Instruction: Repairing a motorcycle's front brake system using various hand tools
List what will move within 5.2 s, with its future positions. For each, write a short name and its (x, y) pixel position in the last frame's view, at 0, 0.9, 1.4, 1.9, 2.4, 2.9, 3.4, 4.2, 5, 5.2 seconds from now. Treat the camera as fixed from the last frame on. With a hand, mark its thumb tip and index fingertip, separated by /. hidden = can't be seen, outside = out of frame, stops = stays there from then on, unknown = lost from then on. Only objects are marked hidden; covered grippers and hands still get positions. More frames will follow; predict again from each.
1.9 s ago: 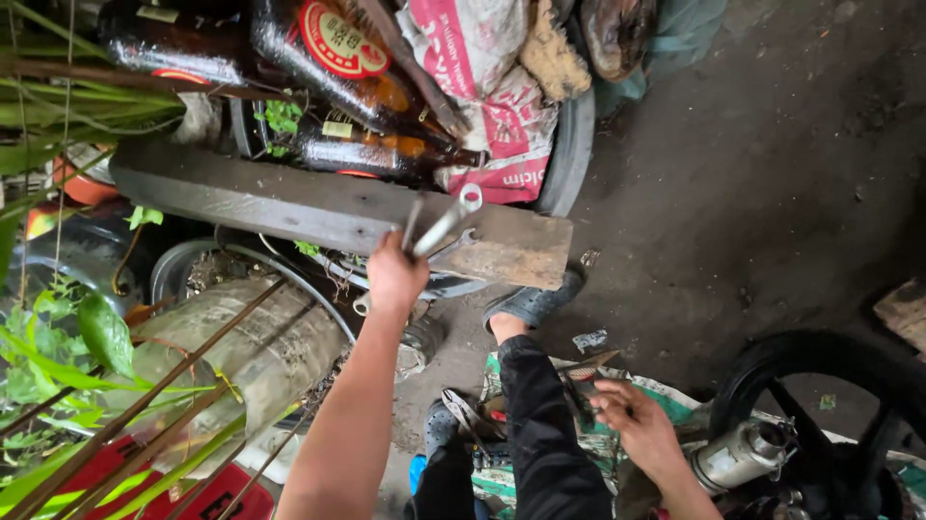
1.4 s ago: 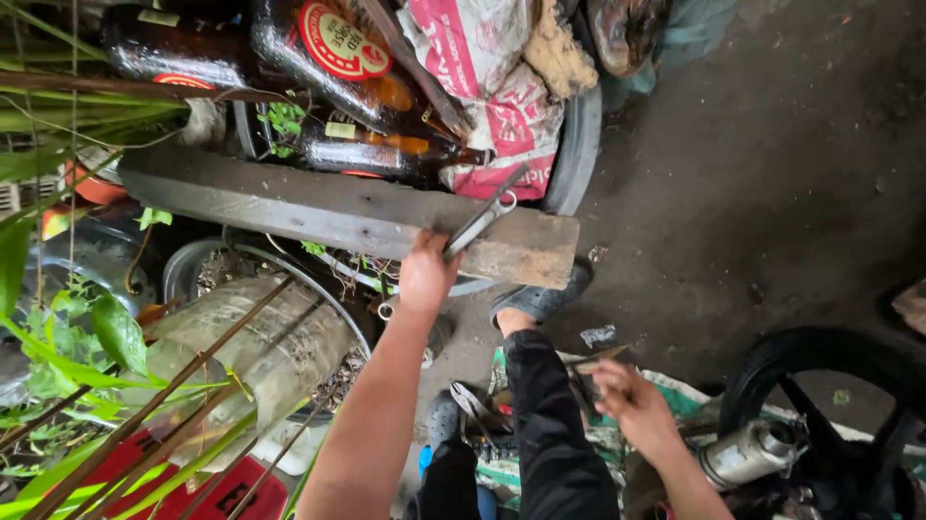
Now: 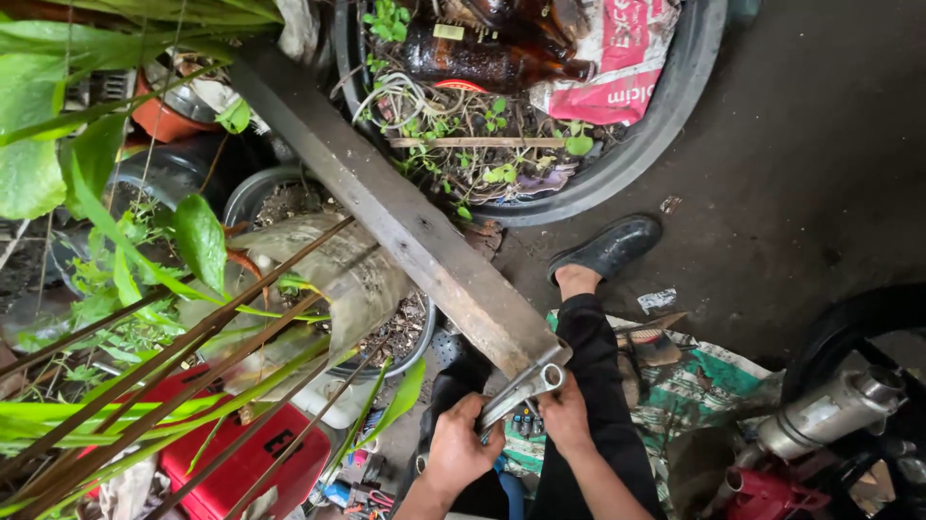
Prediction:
long wooden plank: (398, 217) (406, 211) (435, 182) (413, 140) stops
ring wrench and T-handle socket wrench bunch: (492, 412) (469, 433) (471, 425) (529, 392) (635, 321) outside outside hidden hidden hidden
left hand: (496, 422)/(494, 415) (469, 449)/(467, 438) (470, 445)/(468, 433) (537, 420)/(516, 404) (627, 368)/(604, 345) (903, 306)/(842, 284) outside unknown
right hand: (536, 384)/(542, 376) (542, 375)/(550, 358) (617, 282)/(633, 272) (728, 294)/(712, 327) (711, 401)/(704, 380) (838, 515)/(816, 493) outside unknown

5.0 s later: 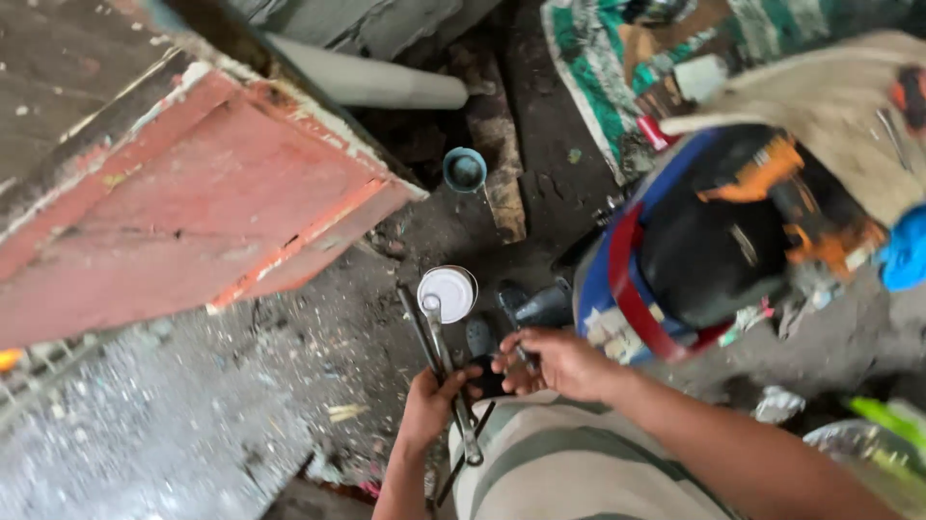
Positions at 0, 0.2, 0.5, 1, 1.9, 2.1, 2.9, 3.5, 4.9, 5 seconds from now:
ring wrench and T-handle socket wrench bunch: (447, 376) (465, 383) (553, 452) outside outside outside outside outside outside outside
small black brake part: (527, 354) (573, 348) (678, 417) (826, 492) outside outside outside outside outside outside
left hand: (464, 374)/(476, 371) (474, 368)/(488, 370) (522, 390)/(527, 389) (726, 451)/(708, 469) outside outside outside outside outside outside
right hand: (521, 341)/(505, 348) (582, 333)/(551, 343) (696, 408)/(645, 399) (852, 484)/(832, 479) outside outside outside outside outside outside

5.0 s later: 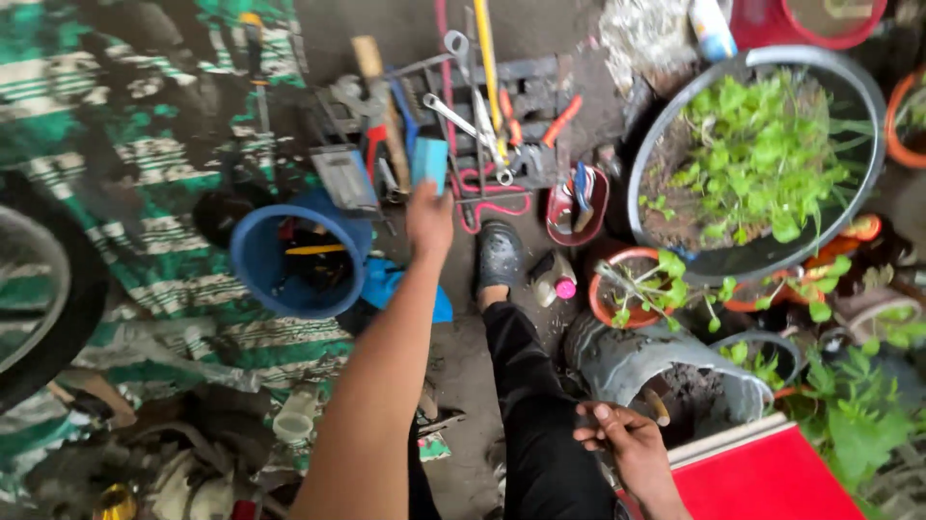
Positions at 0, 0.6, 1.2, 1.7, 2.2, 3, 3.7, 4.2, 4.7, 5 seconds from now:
small black brake part: (593, 422) (507, 435) outside outside hidden hidden hidden hidden hidden hidden
left hand: (445, 187)/(432, 180) (254, 481)/(261, 468) outside outside outside unknown
right hand: (598, 408)/(579, 412) (507, 421)/(498, 420) outside outside unknown

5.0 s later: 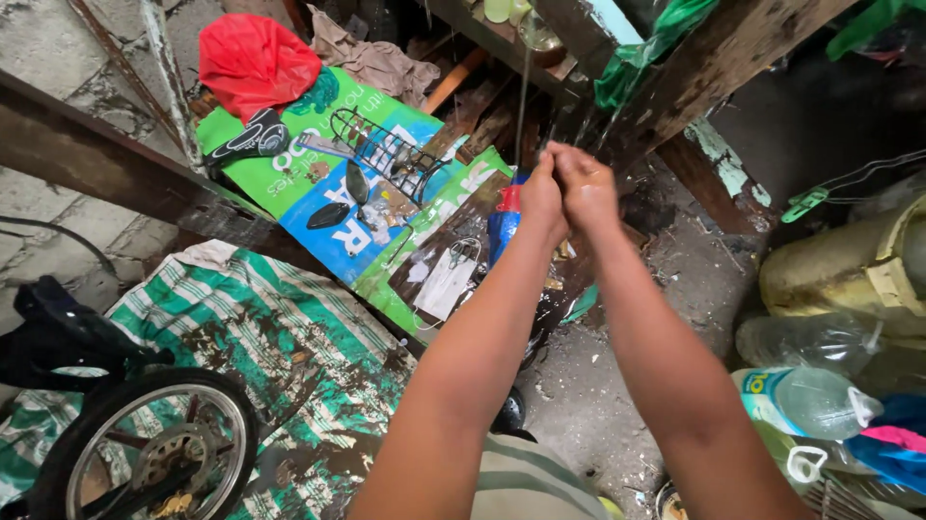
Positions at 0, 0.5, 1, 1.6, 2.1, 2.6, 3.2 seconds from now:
small black brake part: hidden hidden hidden (575, 165) (593, 174) (620, 182) hidden
left hand: (551, 151)/(568, 154) (550, 173)/(555, 176) (580, 195)/(567, 172) (582, 177)/(567, 165) (601, 172)/(594, 155) (587, 134)/(593, 122) (554, 121)/(602, 133)
right hand: (560, 147)/(559, 143) (556, 135)/(565, 167) (564, 124)/(557, 137) (581, 169)/(566, 151) (603, 164)/(594, 165) (631, 168)/(619, 164) (580, 169)/(581, 178)

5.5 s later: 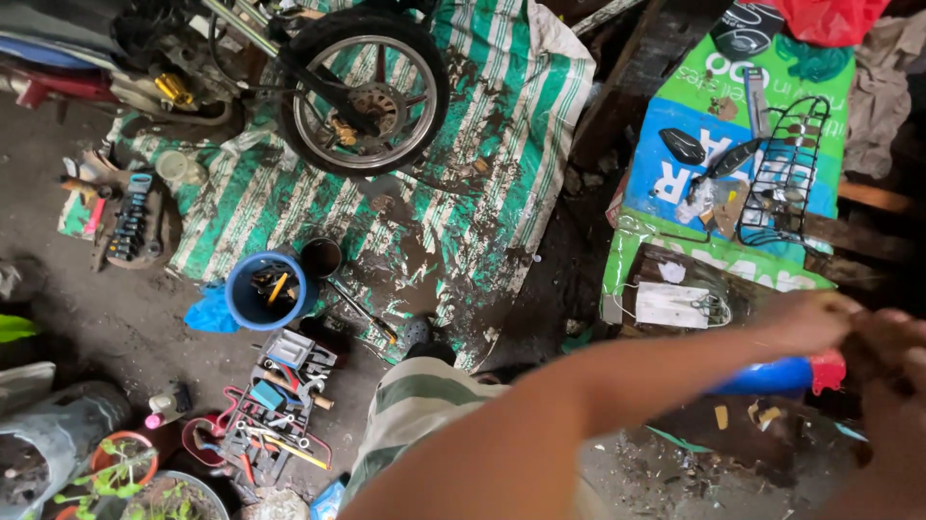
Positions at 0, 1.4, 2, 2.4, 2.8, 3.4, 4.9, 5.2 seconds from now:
small black brake part: hidden (417, 232) (409, 196) (418, 195) (397, 188) (388, 177) (350, 131) (352, 137)
left hand: (854, 318)/(865, 320) (403, 217)/(400, 210) (369, 183)/(366, 181) (344, 160)/(345, 153) (358, 141)/(359, 134) (356, 136)/(357, 134) (364, 145)/(356, 147) (364, 141)/(347, 142)
right hand: (873, 385)/(879, 352) (419, 218)/(420, 221) (394, 182)/(397, 181) (405, 190)/(406, 187) (393, 186)/(384, 186) (381, 174)/(379, 172) (350, 133)/(341, 125) (350, 136)/(349, 133)

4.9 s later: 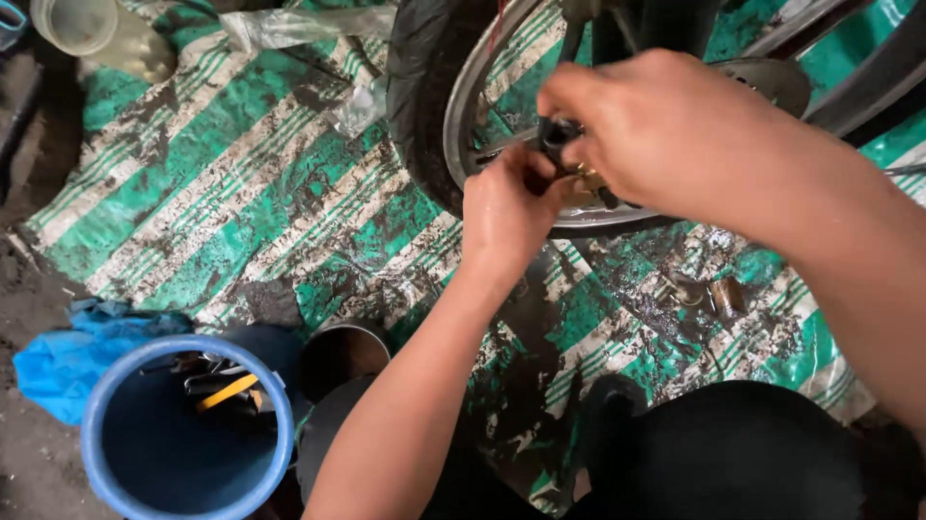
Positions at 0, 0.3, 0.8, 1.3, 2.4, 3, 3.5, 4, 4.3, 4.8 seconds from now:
small black brake part: (557, 133) (544, 144) (561, 135) (582, 124) stops
left hand: (573, 186)/(545, 179) (579, 176)/(530, 158) (529, 136)/(526, 135) (553, 130)/(544, 135) (552, 133)/(504, 168) (554, 130)/(513, 165) (553, 125)/(518, 161) (556, 125)/(520, 150) (556, 130)/(523, 162) (542, 112)/(513, 163)
right hand: (577, 153)/(557, 110) (560, 153)/(558, 139) (578, 123)/(554, 99) (614, 126)/(651, 140) (632, 138)/(669, 106) (629, 139)/(666, 121) (625, 133)/(662, 113) (629, 130)/(660, 120) (629, 131)/(661, 113) (624, 139)/(664, 105)

